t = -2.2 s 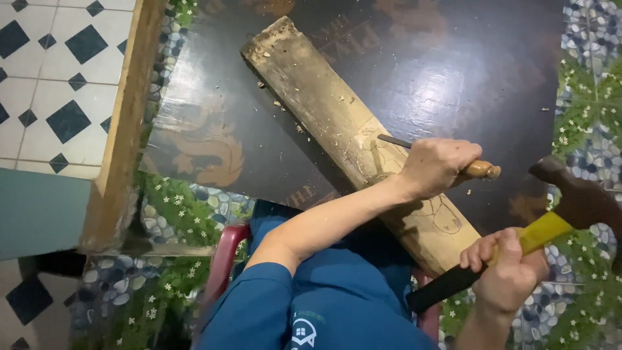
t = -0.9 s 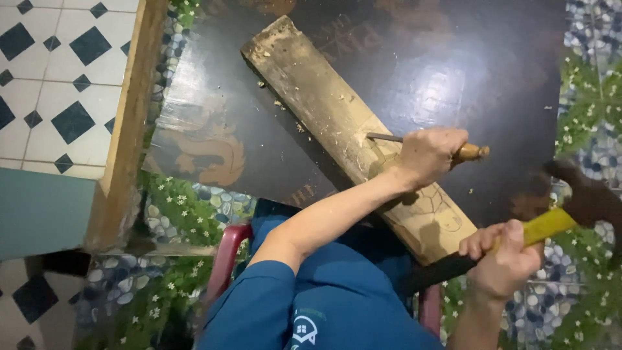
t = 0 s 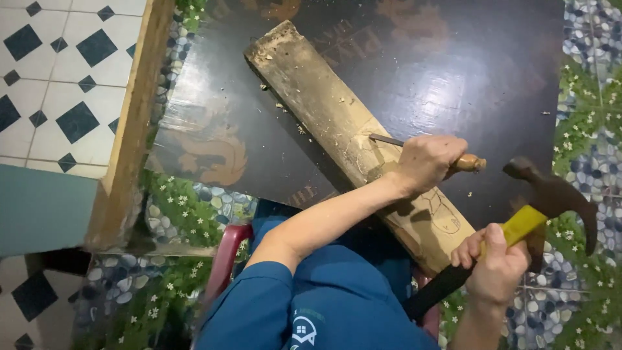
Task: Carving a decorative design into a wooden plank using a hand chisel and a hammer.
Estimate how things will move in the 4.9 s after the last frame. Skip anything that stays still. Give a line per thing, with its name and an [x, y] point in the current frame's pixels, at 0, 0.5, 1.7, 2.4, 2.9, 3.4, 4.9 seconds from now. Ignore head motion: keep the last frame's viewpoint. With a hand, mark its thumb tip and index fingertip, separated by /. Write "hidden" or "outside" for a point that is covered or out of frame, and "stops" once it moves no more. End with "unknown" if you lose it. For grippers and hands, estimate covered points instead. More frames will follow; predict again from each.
wooden-handled chisel: [428, 151] [427, 149] [423, 152] [421, 149] [419, 148] stops
claw hammer with yellow and black handle: [505, 236] [502, 236] [504, 236] [489, 233] [490, 230] [492, 232] [480, 227]
left hand: [473, 153]/[448, 160] [474, 159]/[449, 161] [467, 155]/[447, 162] [464, 149]/[445, 154] [456, 140]/[440, 156] [443, 139]/[440, 154] [446, 141]/[439, 156]
right hand: [491, 224]/[482, 246] [486, 227]/[476, 248] [491, 223]/[484, 242] [471, 222]/[468, 240] [477, 220]/[477, 231] [478, 220]/[476, 231] [465, 218]/[464, 229]

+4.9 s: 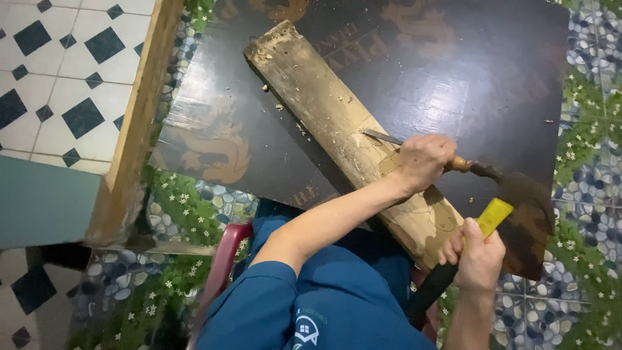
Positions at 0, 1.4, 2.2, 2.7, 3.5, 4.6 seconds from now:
wooden-handled chisel: [418, 149] [329, 139] [321, 148] [329, 136] [426, 151] [425, 143]
claw hammer with yellow and black handle: [480, 230] [487, 229] [487, 226] [489, 229] [529, 226] [504, 204]
left hand: [448, 143]/[441, 159] [344, 135]/[357, 133] [335, 143]/[361, 140] [350, 132]/[364, 131] [458, 158]/[454, 157] [457, 141]/[450, 144]
right hand: [466, 221]/[464, 232] [477, 219]/[476, 230] [475, 218]/[475, 230] [475, 220]/[475, 230] [522, 213]/[511, 229] [491, 196]/[492, 208]

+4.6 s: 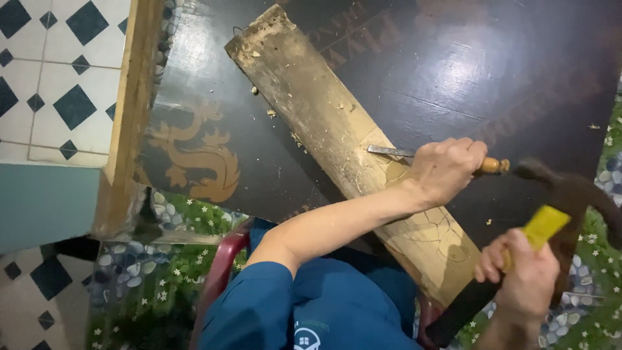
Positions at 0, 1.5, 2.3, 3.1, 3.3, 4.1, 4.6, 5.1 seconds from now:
wooden-handled chisel: [438, 157] [424, 153] [433, 161] [422, 161] [396, 169] [306, 140] [319, 172] [320, 176]
claw hammer with yellow and black handle: [525, 244] [522, 238] [514, 253] [512, 247] [511, 251] stops
left hand: [476, 157]/[467, 163] [449, 142]/[451, 156] [470, 151]/[460, 166] [450, 151]/[448, 167] [470, 186]/[428, 176] [341, 128]/[330, 121] [342, 166]/[361, 156] [361, 174]/[359, 165]
right hand: [511, 231]/[510, 247] [511, 225]/[512, 242] [504, 239]/[499, 255] [499, 235]/[500, 251] [499, 237]/[498, 255] [498, 238]/[497, 250] stops

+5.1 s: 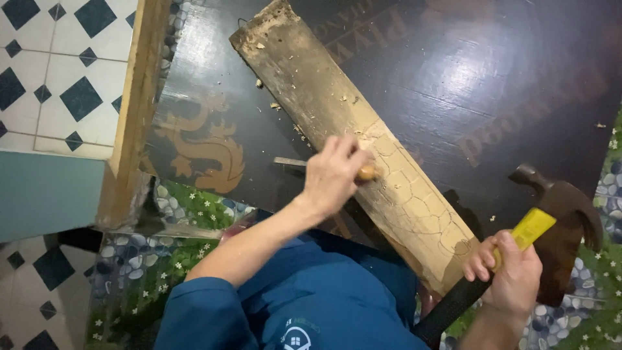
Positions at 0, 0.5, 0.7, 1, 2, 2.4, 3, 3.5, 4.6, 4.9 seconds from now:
wooden-handled chisel: [327, 167] [442, 164] [424, 138] [386, 88] [387, 89] [393, 89] [402, 99] [374, 82] [382, 94] [383, 94]
claw hammer with yellow and black handle: [512, 245] [537, 255] [540, 254] [536, 253] [526, 252] [618, 210] [499, 123] [555, 155] [541, 159] [542, 158]
left hand: [367, 167]/[366, 157] [470, 155]/[478, 166] [474, 159]/[473, 129] [420, 76]/[424, 48] [419, 77]/[416, 75] [424, 87]/[398, 101] [435, 97]/[403, 115] [412, 67]/[393, 74] [425, 79]/[405, 86] [423, 82]/[410, 85]
right hand: [501, 233]/[498, 245] [536, 241]/[522, 247] [536, 243]/[522, 250] [532, 238]/[518, 247] [526, 238]/[512, 247] outside/[608, 189] [468, 108]/[486, 138] [526, 140]/[529, 167] [511, 150]/[515, 170] [514, 150]/[515, 171]

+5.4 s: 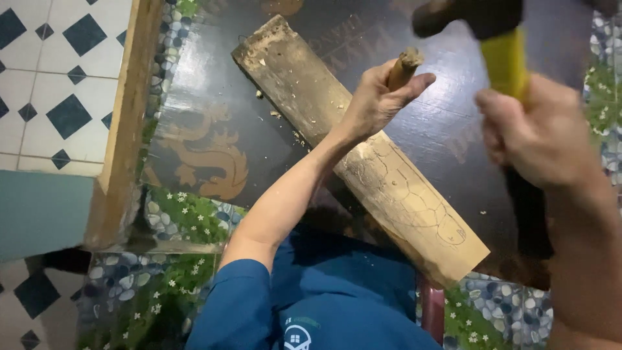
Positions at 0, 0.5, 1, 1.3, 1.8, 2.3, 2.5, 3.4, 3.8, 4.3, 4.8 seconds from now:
wooden-handled chisel: [389, 92] [390, 91] [393, 93] [376, 83] [393, 94] [393, 103] [393, 104] [334, 94] [331, 97] [334, 92] [374, 80]
claw hammer with yellow and black handle: [511, 105] [553, 105] [529, 101] [547, 114] [533, 140] [573, 141] [525, 131] [540, 162] [533, 165] [528, 168] [535, 170]
left hand: [431, 80]/[395, 90] [430, 81]/[415, 90] [435, 80]/[396, 94] [418, 70]/[406, 82] [437, 83]/[401, 97] [438, 93]/[403, 105] [436, 93]/[407, 103] [334, 46]/[329, 68] [322, 46]/[318, 69] [306, 48]/[338, 56] [393, 64]/[395, 53]
right hand: [482, 94]/[490, 123] [531, 77]/[531, 103] [501, 88]/[499, 116] [519, 102]/[520, 131] [505, 128]/[509, 150] [547, 120]/[545, 140] [494, 123]/[503, 149] [513, 151]/[514, 177] [504, 153]/[508, 177] [500, 156]/[502, 180] [506, 158]/[507, 183]

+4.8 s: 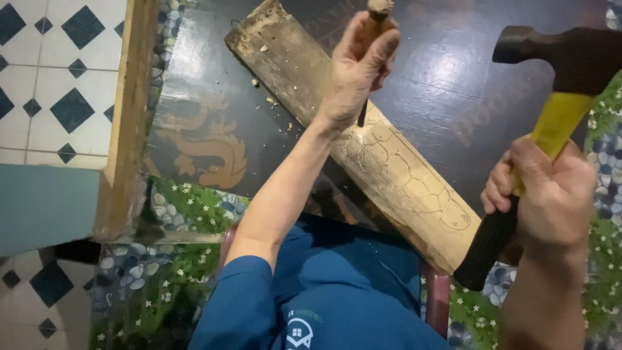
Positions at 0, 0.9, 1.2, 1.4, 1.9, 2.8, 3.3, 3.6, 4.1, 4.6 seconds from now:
wooden-handled chisel: [370, 60] [389, 81] [395, 86] [401, 85] [396, 81] [388, 82] [392, 83] [393, 86] [391, 82] [381, 71]
claw hammer with yellow and black handle: [542, 151] [544, 152] [547, 144] [580, 114] [545, 97] [550, 119] [545, 128] [543, 129] [550, 97] [544, 103]
left hand: [390, 42]/[393, 30] [425, 71]/[417, 61] [432, 79]/[422, 70] [442, 76]/[421, 81] [436, 69]/[415, 80] [428, 71]/[416, 73] [432, 75]/[416, 80] [433, 78]/[413, 85] [430, 73]/[417, 73] [408, 61]/[411, 44]
right hand: [512, 138]/[512, 165] [513, 140]/[512, 164] [514, 137]/[515, 172] [553, 96]/[548, 135] [517, 91]/[513, 113] [513, 110]/[517, 142] [512, 118]/[517, 145] [509, 118]/[516, 147] [518, 76]/[512, 118] [514, 90]/[511, 124]

